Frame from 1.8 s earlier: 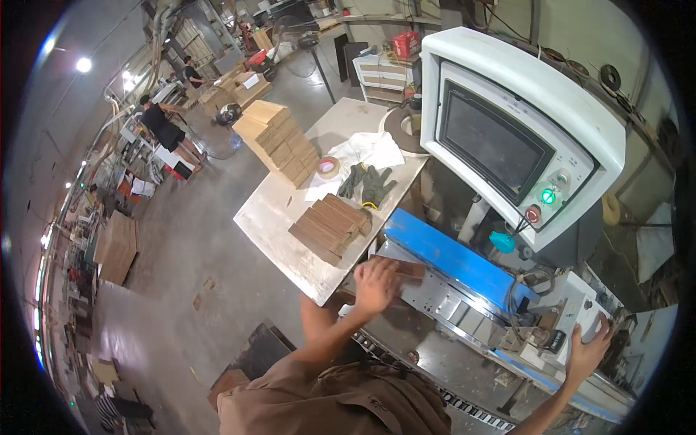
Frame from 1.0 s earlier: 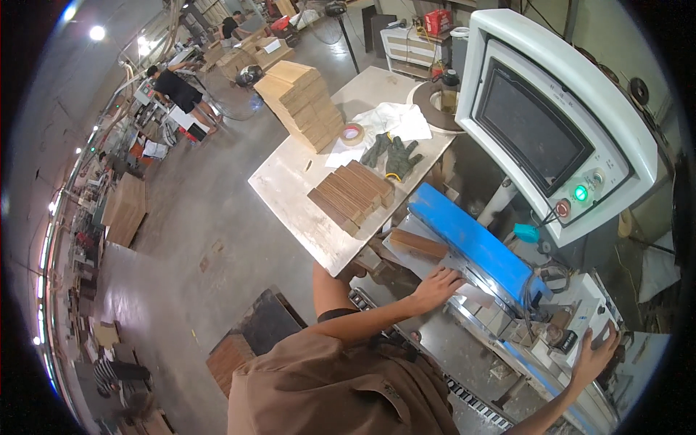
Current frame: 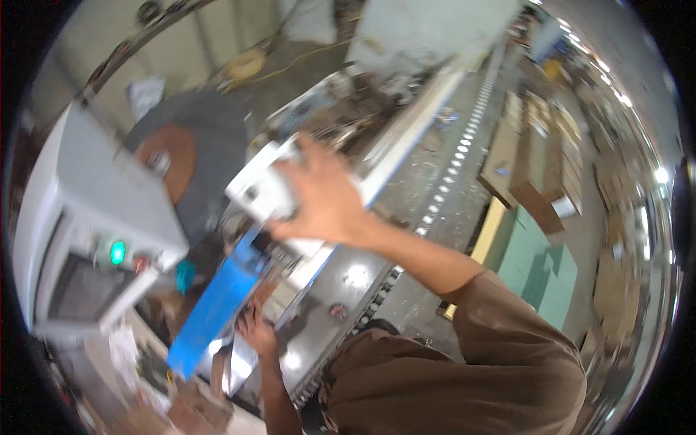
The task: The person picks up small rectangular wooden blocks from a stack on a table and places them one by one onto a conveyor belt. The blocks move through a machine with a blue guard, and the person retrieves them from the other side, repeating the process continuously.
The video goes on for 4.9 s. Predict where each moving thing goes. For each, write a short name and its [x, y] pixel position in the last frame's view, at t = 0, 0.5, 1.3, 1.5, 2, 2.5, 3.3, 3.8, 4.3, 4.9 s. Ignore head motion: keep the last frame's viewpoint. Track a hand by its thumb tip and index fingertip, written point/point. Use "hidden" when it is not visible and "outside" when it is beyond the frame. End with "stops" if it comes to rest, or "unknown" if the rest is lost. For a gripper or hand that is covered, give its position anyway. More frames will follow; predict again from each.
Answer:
small brown wooden block: [220, 371] [220, 371] [220, 371] [221, 370] [260, 302] [265, 295] hidden hidden hidden hidden
small brown wooden block: hidden hidden hidden hidden [224, 368] [224, 368] [224, 368] [222, 371] [219, 362] [249, 324]
left hand: [258, 319]/[256, 299] [275, 279]/[271, 276] [228, 373]/[211, 370] [227, 378]/[213, 371] [266, 310]/[255, 299] [265, 310]/[262, 292] [268, 305]/[265, 305] [225, 388]/[212, 388] [228, 367]/[206, 363] [254, 334]/[240, 323]
right hand: [277, 221]/[284, 162] [269, 220]/[276, 164] [278, 218]/[284, 159] [284, 208]/[283, 157] [283, 207]/[282, 155] [287, 209]/[285, 157] [280, 203]/[279, 161] outside [300, 416]/[289, 415] [277, 210]/[274, 178]

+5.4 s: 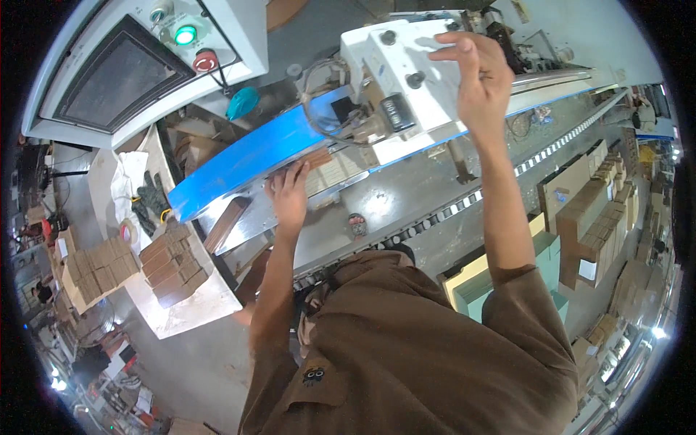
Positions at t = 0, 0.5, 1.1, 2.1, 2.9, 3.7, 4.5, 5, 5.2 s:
small brown wooden block: [226, 223] [226, 223] [226, 223] [228, 230] [315, 161] [335, 155] hidden hidden hidden
small brown wooden block: hidden hidden hidden hidden [227, 222] [227, 222] [250, 207] [316, 160] [317, 161]
left hand: [298, 183]/[305, 165] [300, 185]/[310, 165] [329, 158]/[321, 153] [223, 238]/[209, 222] [300, 185]/[310, 162] [335, 159]/[334, 152] [267, 209]/[257, 192] [308, 178]/[316, 156] [310, 181]/[320, 156]
right hand: [449, 46]/[436, 53] [399, 81]/[411, 46] [392, 67]/[412, 47] [407, 52]/[425, 44] [420, 49]/[434, 44] [408, 51]/[448, 26] [401, 75]/[424, 35] stops

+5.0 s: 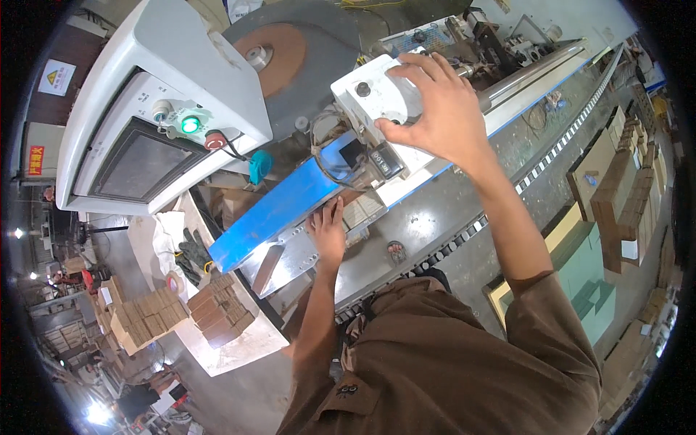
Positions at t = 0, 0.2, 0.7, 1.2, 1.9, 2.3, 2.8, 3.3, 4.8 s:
small brown wooden block: [339, 202] [341, 202] [357, 191] hidden hidden hidden hidden hidden hidden
small brown wooden block: [266, 269] [266, 269] [266, 269] [267, 269] [335, 205] [343, 203] hidden hidden hidden
small brown wooden block: hidden hidden hidden hidden [267, 269] [267, 269] [267, 269] [268, 268] [362, 192]
left hand: [335, 220]/[339, 199] [338, 222]/[342, 198] [357, 197]/[355, 191] [276, 273]/[263, 265] [336, 220]/[337, 201] [341, 218]/[345, 196] [364, 194]/[362, 185] [281, 273]/[266, 262] [370, 200]/[369, 192]

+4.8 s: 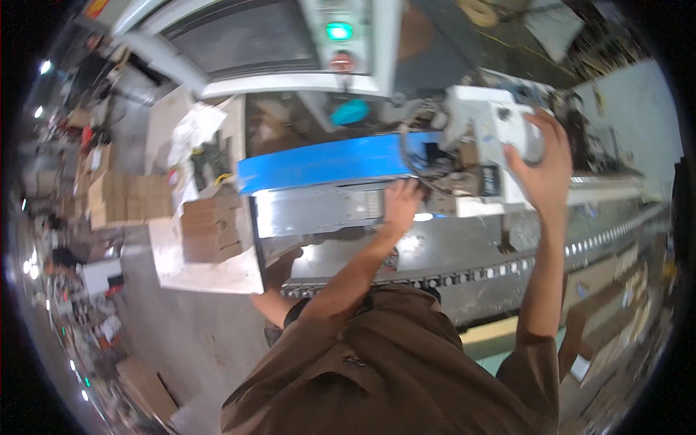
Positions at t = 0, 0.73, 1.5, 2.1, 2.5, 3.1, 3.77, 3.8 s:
small stack of brown wooden blocks: hidden [205, 258] [221, 249] [238, 267] [288, 219] [287, 211] [282, 217] [282, 217]
left hand: [413, 200]/[416, 192] [230, 269]/[219, 267] [200, 251]/[213, 245] [217, 276]/[227, 267] [257, 241]/[259, 237] [284, 231]/[259, 213] [379, 204]/[388, 188] [379, 203]/[389, 187]
right hand: [508, 146]/[529, 116] [561, 140]/[574, 118] [228, 253]/[240, 244] [242, 267]/[254, 252] [299, 210]/[312, 199] [350, 260]/[351, 223] [523, 133]/[556, 108] [522, 133]/[555, 109]

